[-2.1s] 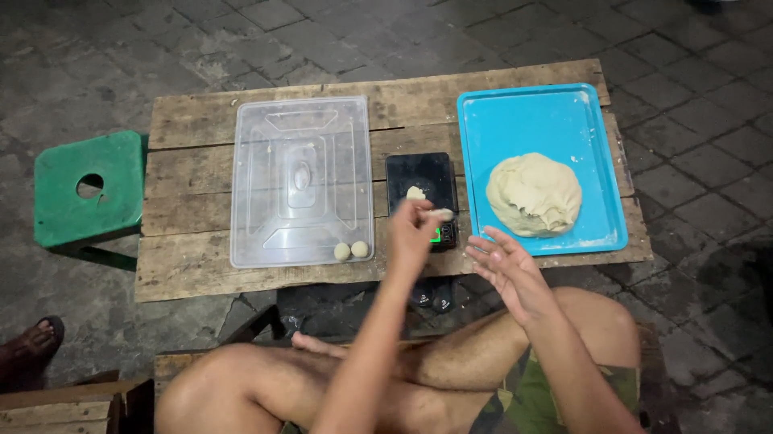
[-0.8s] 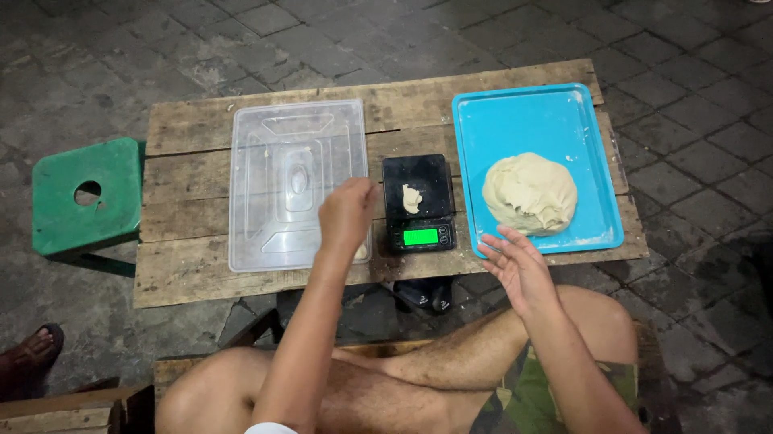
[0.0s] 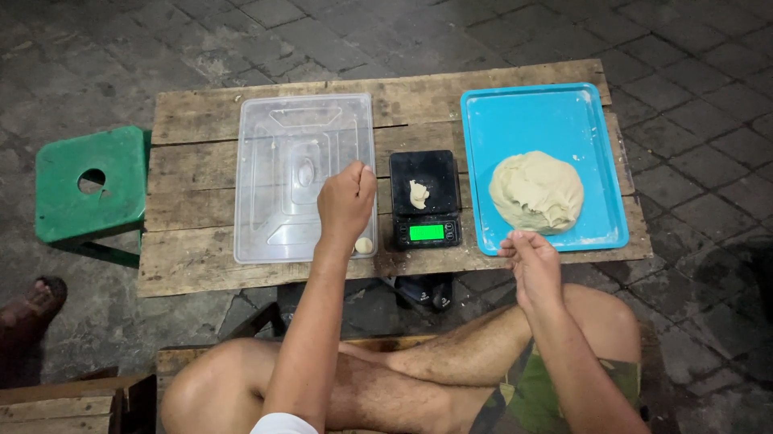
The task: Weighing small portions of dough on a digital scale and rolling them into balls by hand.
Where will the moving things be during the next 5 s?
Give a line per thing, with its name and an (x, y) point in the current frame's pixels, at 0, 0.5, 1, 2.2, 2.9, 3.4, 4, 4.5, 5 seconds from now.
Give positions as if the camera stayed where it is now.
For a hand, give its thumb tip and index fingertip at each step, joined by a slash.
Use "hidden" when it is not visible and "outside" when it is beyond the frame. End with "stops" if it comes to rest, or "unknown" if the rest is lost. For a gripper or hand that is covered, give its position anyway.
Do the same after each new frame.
left hand: (367, 169)/(362, 193) (375, 176)/(375, 143) (380, 190)/(387, 210) (412, 201)/(401, 203) (418, 196)/(411, 197) (415, 197)/(412, 200) (384, 180)/(385, 173) (377, 180)/(378, 182) (388, 182)/(388, 186)
right hand: (515, 232)/(513, 238) (529, 231)/(518, 239) (517, 234)/(514, 231) (426, 171)/(408, 176) (421, 189)/(422, 188) (447, 163)/(445, 166) (565, 196)/(557, 187) (571, 195)/(574, 188) (566, 192)/(565, 188)

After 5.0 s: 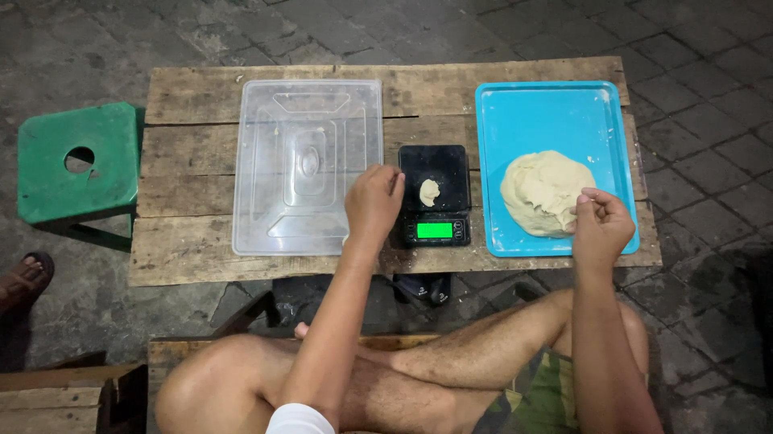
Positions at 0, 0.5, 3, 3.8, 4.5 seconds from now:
left hand: (400, 177)/(400, 181) (404, 196)/(413, 174) (413, 176)/(417, 172) (437, 201)/(431, 187) (435, 190)/(432, 182)
right hand: (584, 196)/(583, 192) (587, 197)/(589, 187) (768, 266)/(682, 270) (570, 218)/(558, 219) (561, 219)/(554, 219)

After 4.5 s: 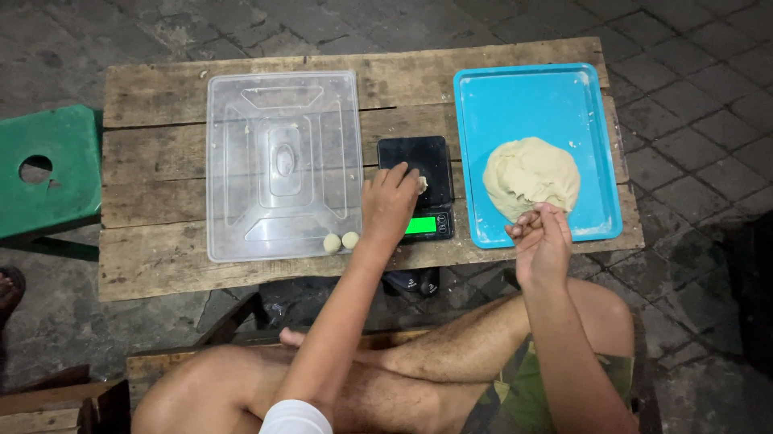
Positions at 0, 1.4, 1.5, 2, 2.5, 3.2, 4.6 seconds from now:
left hand: (417, 184)/(414, 176) (406, 183)/(410, 175) (410, 188)/(414, 180) (415, 190)/(418, 184) (415, 187)/(414, 174) (402, 178)/(400, 163) (399, 175)/(398, 172)
right hand: (546, 207)/(539, 208) (473, 194)/(478, 176) (450, 190)/(452, 173) (428, 183)/(429, 182) (486, 176)/(486, 170) (565, 183)/(566, 168) (510, 184)/(508, 176)

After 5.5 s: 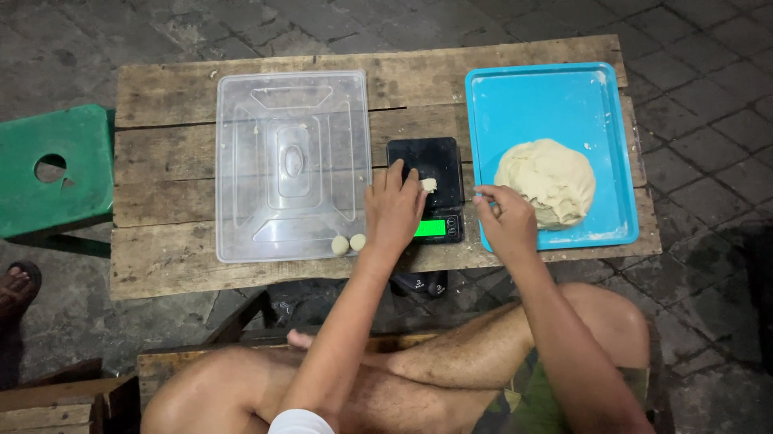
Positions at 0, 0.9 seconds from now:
small piece of dough: (429, 186) (507, 235)
left hand: (424, 192)/(415, 175) (503, 243)/(514, 231)
right hand: (478, 200)/(478, 190) (544, 202)/(517, 164)

